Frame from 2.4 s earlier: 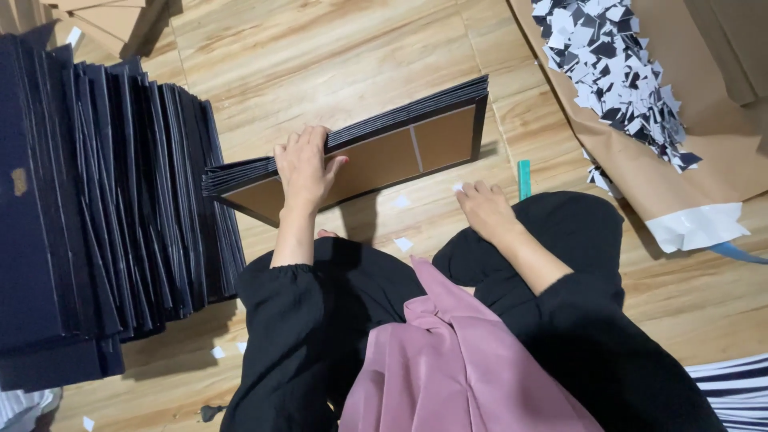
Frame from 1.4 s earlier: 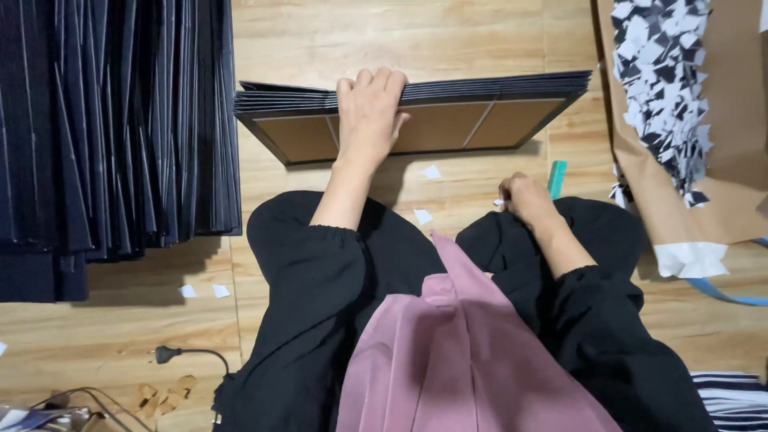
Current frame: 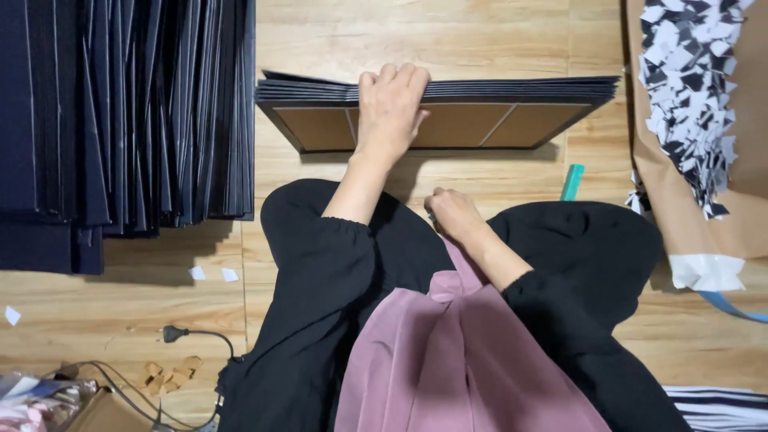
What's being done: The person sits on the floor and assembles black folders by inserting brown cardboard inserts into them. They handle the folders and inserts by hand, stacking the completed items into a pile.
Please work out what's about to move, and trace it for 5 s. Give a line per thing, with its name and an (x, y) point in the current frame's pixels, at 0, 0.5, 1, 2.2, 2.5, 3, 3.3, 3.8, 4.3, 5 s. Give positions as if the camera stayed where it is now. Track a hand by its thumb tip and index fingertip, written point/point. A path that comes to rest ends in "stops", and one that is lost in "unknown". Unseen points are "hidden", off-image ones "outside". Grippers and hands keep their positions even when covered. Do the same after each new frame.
stack of black folders with brown cardboard inserts: (434, 113) (434, 119) (436, 112) (415, 128) (418, 119) (453, 94) (448, 105) (451, 106) (443, 126) (453, 136)
small white paper scrap: (431, 215) (554, 189) hidden hidden hidden hidden hidden hidden hidden hidden
left hand: (423, 112)/(422, 85) (422, 118)/(420, 96) (419, 115)/(420, 93) (342, 129)/(291, 81) (302, 133)/(279, 111) (322, 62)/(302, 48) (340, 107)/(303, 95) (345, 114)/(320, 105) (330, 124)/(310, 125) (343, 126)/(319, 124)
right hand: (443, 216)/(436, 215) (546, 198)/(542, 180) (530, 206)/(536, 200) (518, 150)/(541, 130) (524, 146)/(542, 130) (579, 127)/(595, 115) (554, 131)/(574, 123) (551, 134)/(570, 127) (546, 150)/(560, 152) (557, 157)/(568, 163)

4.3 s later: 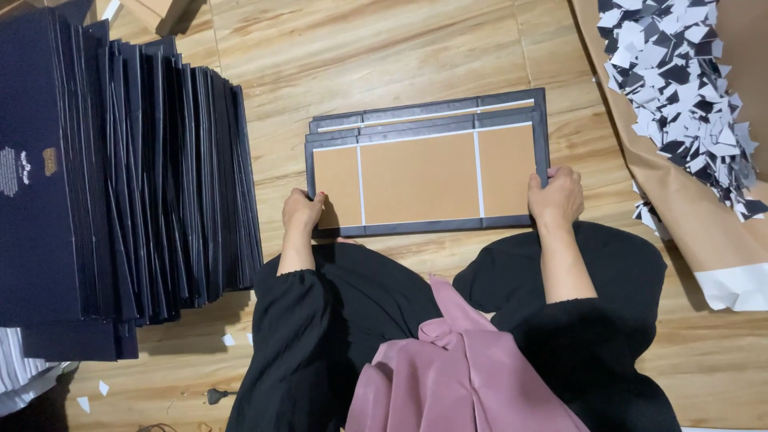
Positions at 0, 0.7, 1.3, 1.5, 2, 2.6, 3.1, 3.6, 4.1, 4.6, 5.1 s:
stack of black folders with brown cardboard inserts: (424, 175) (431, 184) (429, 180) (429, 187) (429, 188) (427, 190) (427, 190) (426, 188) (426, 183) (407, 192) (406, 216)
left hand: (322, 194)/(308, 196) (328, 196)/(310, 197) (320, 192)/(308, 193) (321, 196)/(310, 196) (326, 197)/(311, 194) (327, 195)/(310, 195) (328, 194)/(311, 194) (325, 194)/(313, 191) (322, 190)/(310, 175) (281, 229)/(262, 200) (283, 233)/(270, 217)
right hand: (533, 178)/(550, 177) (544, 184)/(560, 187) (542, 176)/(562, 181) (539, 188)/(557, 186) (535, 184)/(557, 181) (531, 179)/(558, 175) (527, 178)/(555, 176) (528, 174)/(556, 172) (529, 176)/(554, 173) (536, 201)/(556, 177) (518, 219)/(526, 202)

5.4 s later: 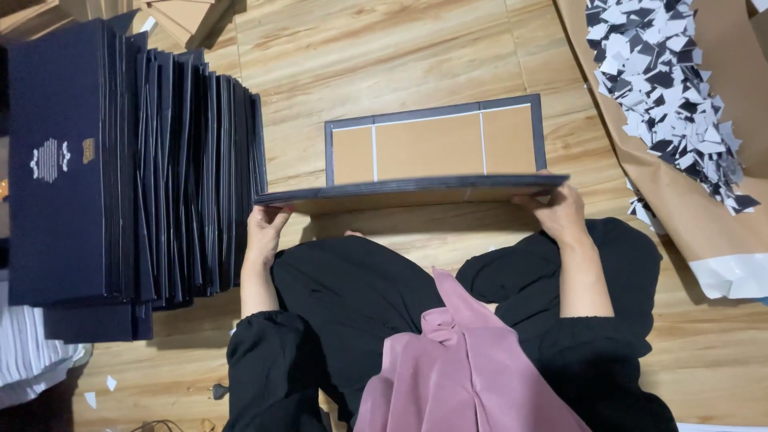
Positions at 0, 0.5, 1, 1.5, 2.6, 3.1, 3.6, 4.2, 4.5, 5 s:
stack of black folders with brown cardboard inserts: (410, 194) (431, 154) (439, 164) (459, 170) (416, 191) (441, 158) (421, 166) (389, 209) (355, 180) (391, 175)
left hand: (293, 209)/(283, 197) (303, 153)/(293, 144) (340, 166)/(321, 164) (355, 166)/(346, 158) (306, 237)/(305, 216) (323, 223)/(321, 217) (307, 229)/(289, 215) (290, 260)/(281, 241) (210, 223)/(221, 216) (287, 191)/(269, 162)
right hand: (513, 197)/(527, 188) (561, 150)/(584, 137) (543, 164)/(566, 154) (548, 165)/(560, 164) (518, 160)/(558, 161) (508, 127)/(512, 122) (481, 142)/(475, 127) (491, 192)/(456, 182) (442, 235)/(432, 209) (485, 199)/(461, 168)

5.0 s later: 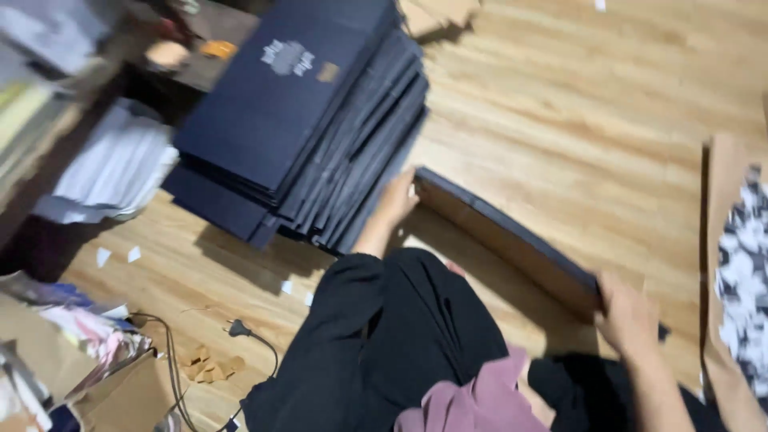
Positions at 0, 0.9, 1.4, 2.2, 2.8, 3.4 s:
stack of black folders with brown cardboard inserts: (509, 240) (230, 16) (275, 91) (329, 79) stops
left hand: (413, 197)/(419, 167) (239, 143)/(221, 148) (216, 191)/(224, 162) (245, 182)/(247, 138) (251, 189)/(249, 144) (253, 199)/(254, 149)

